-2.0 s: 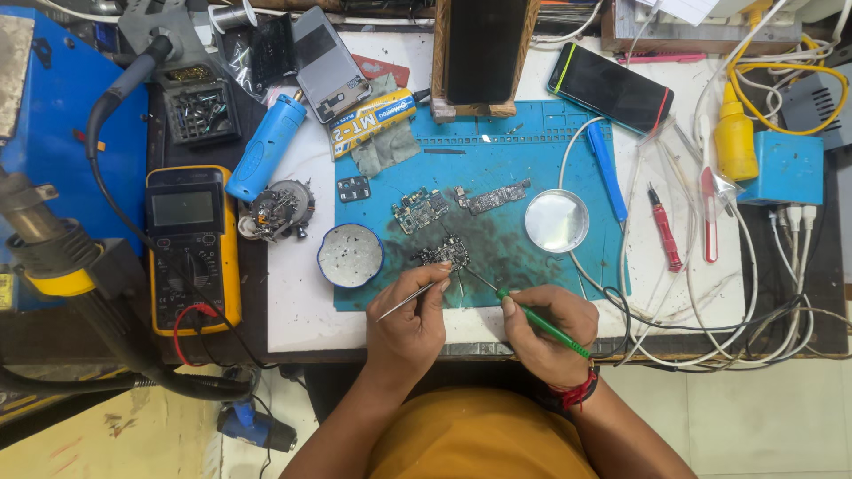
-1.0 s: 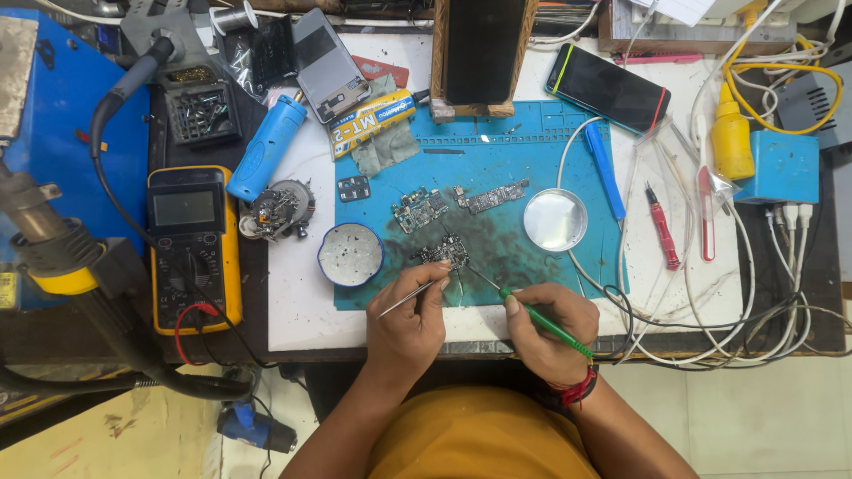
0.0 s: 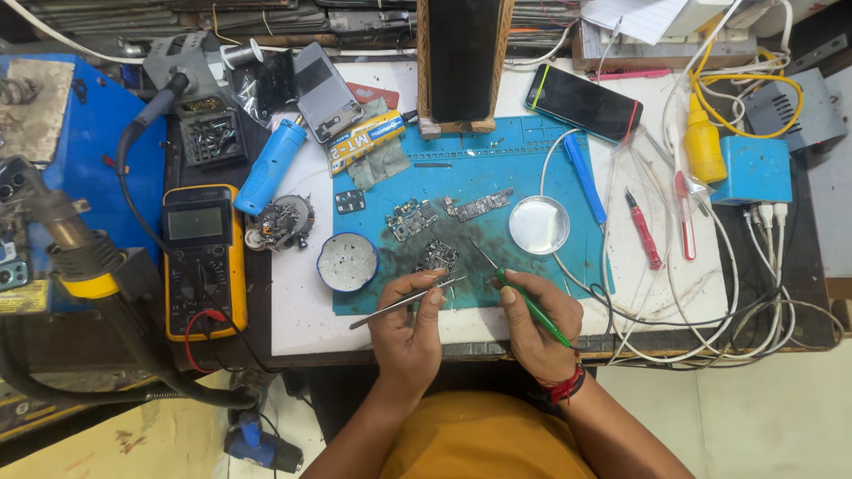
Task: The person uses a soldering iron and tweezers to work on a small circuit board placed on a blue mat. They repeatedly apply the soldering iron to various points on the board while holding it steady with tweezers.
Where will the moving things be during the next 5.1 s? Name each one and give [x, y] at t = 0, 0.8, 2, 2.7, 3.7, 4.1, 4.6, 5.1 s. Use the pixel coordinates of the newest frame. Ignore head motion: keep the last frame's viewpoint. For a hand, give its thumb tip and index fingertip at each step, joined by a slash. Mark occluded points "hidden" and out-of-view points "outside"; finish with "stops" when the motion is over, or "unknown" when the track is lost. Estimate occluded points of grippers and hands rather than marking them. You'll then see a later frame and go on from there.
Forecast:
green soldering iron: [526, 301] [519, 311] [516, 309] [515, 310] [516, 311] [538, 302] [549, 292] [660, 298]
metal tweezers: [407, 301] [403, 282] stops
left hand: [437, 296]/[432, 283] [428, 273]/[427, 266] [427, 271]/[427, 263] [428, 271]/[427, 265] stops
right hand: [507, 291]/[509, 274] [495, 299]/[501, 292] [492, 296]/[499, 289] [492, 298]/[498, 291] [493, 298]/[499, 291] [515, 290]/[512, 272] [515, 301]/[537, 259] [617, 291]/[713, 272]

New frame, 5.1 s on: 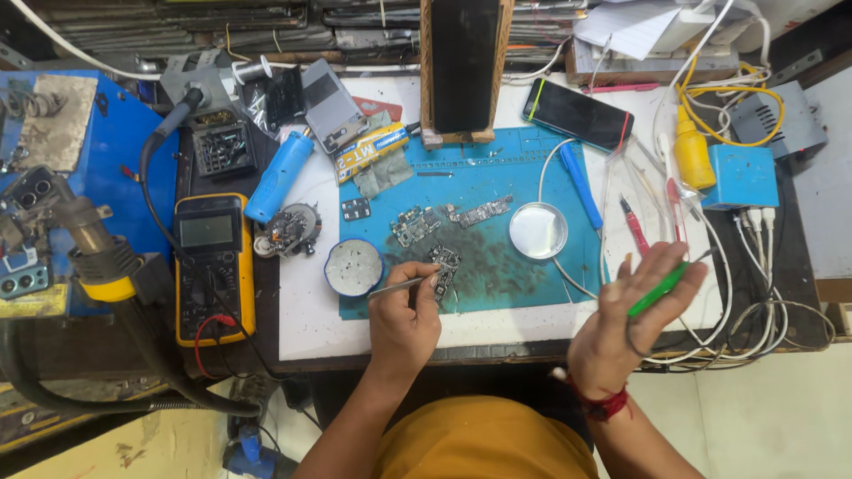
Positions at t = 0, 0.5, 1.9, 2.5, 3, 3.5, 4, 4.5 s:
green soldering iron: [652, 293] [815, 401] [628, 308] [530, 302] [525, 299] stops
right hand: [611, 286]/[701, 267] [716, 389]/[846, 404] [611, 323]/[644, 282] [509, 293]/[515, 286] [503, 290]/[508, 284] stops

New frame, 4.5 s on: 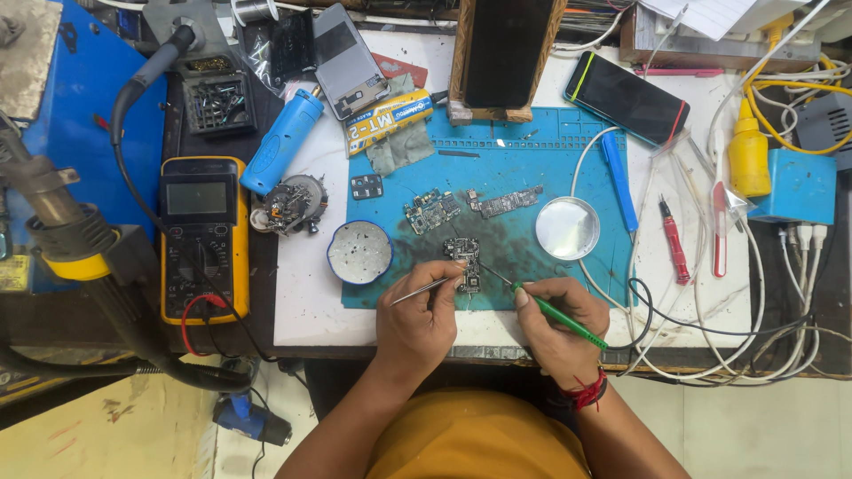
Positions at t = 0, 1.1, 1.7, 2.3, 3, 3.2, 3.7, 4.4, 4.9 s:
green soldering iron: [545, 307] [546, 307] [549, 311] [551, 312] [623, 317] [624, 303] [595, 307] [606, 325] [577, 316]
metal tweezers: [429, 286] [429, 287] [428, 287] [431, 287] [430, 290] [428, 292] [310, 300] [310, 294] [308, 291]
left hand: [455, 276]/[452, 271] [456, 277]/[452, 271] [456, 278]/[454, 272] [457, 278]/[455, 271] [462, 281]/[458, 274] [461, 282]/[455, 274] [348, 278]/[339, 270] [347, 273]/[338, 267] [346, 270]/[338, 265]
right hand: [522, 295]/[528, 289] [524, 296]/[529, 291] [527, 298]/[531, 295] [528, 299]/[533, 295] [616, 300]/[622, 286] [616, 289]/[618, 275] [579, 295]/[581, 285] [606, 323]/[611, 303] [572, 314]/[576, 296]

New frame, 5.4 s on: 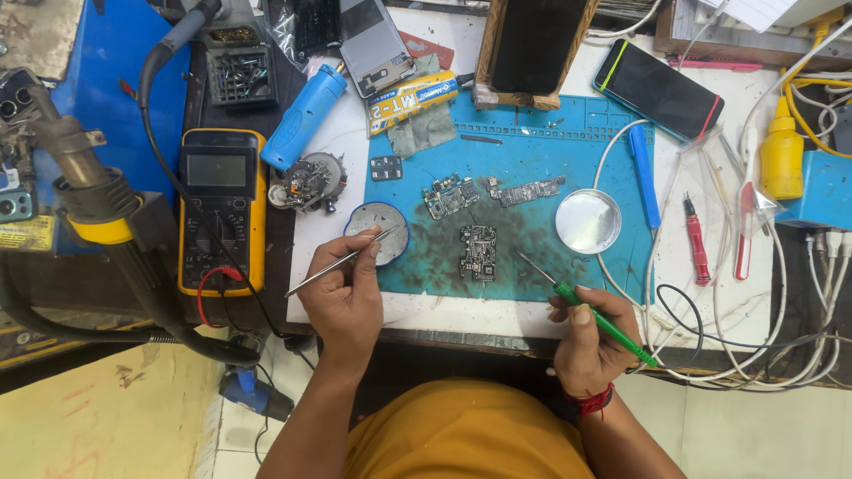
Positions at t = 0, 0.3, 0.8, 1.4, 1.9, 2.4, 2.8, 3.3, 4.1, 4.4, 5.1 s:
green soldering iron: [590, 311] [589, 309] [587, 296] [568, 293] stops
metal tweezers: [341, 262] [326, 266] [436, 268] [445, 264] stops
left hand: [373, 248]/[366, 241] [363, 250]/[355, 249] [470, 265]/[471, 258] [475, 255]/[474, 250] stops
right hand: [584, 309]/[586, 292] [583, 306]/[586, 291] [570, 288]/[574, 275] [548, 286]/[553, 273] stops

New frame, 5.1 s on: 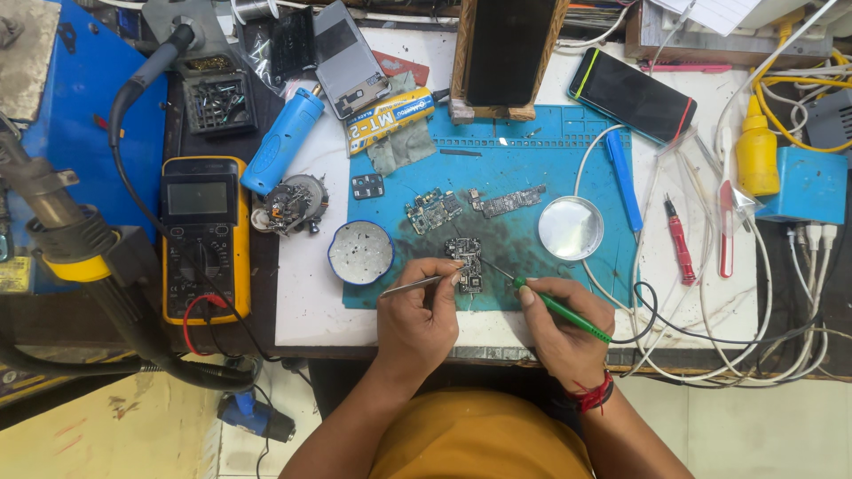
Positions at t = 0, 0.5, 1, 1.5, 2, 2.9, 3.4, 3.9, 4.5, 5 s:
green soldering iron: [547, 301] [547, 300] [546, 302] [549, 304] [549, 302] [551, 306] [549, 306] [551, 305] [554, 311] [510, 283]
metal tweezers: [423, 282] [422, 283] [424, 282] [423, 282] [423, 281] [423, 281] [422, 282] [426, 285] [427, 285] [399, 284]
left hand: [453, 274]/[450, 269] [453, 275]/[448, 269] [455, 274]/[451, 270] [454, 274]/[449, 269] [454, 275]/[450, 268] [454, 274]/[449, 268] [453, 275]/[449, 268] [457, 277]/[455, 270] [457, 278]/[453, 271] [434, 278]/[426, 270]
right hand: [529, 293]/[530, 280] [529, 293]/[531, 279] [530, 294]/[532, 280] [532, 293]/[535, 284] [530, 292]/[532, 280] [532, 295]/[534, 286] [531, 296]/[533, 287] [533, 294]/[535, 285] [536, 300]/[539, 294] [492, 309]/[490, 260]

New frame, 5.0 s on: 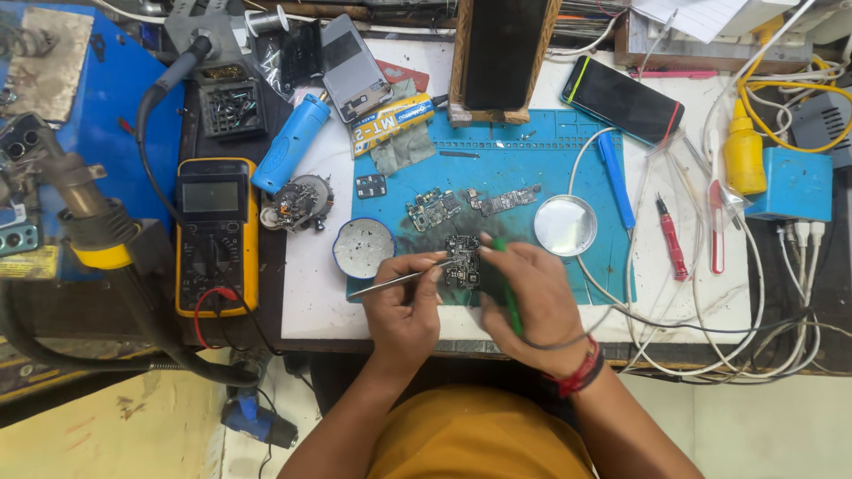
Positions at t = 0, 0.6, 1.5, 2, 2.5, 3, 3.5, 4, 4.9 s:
green soldering iron: [507, 277] [533, 285] [540, 319] [537, 317] [538, 318] [537, 320] [534, 322] [524, 322] [523, 321]
metal tweezers: [402, 278] [411, 277] [422, 280] [423, 280] [422, 281] [423, 282] [411, 282] stops
left hand: [436, 273]/[428, 265] [442, 272]/[438, 265] [452, 272]/[449, 267] [453, 271]/[448, 266] [453, 273]/[449, 267] [453, 274]/[448, 268] [438, 275]/[434, 271] stops
right hand: [490, 302]/[489, 254] [503, 293]/[523, 255] [520, 300]/[528, 300] [518, 299]/[525, 299] [519, 300]/[527, 300] [516, 302]/[526, 303] [514, 305]/[522, 304] [503, 306]/[511, 303] [503, 307]/[511, 304]

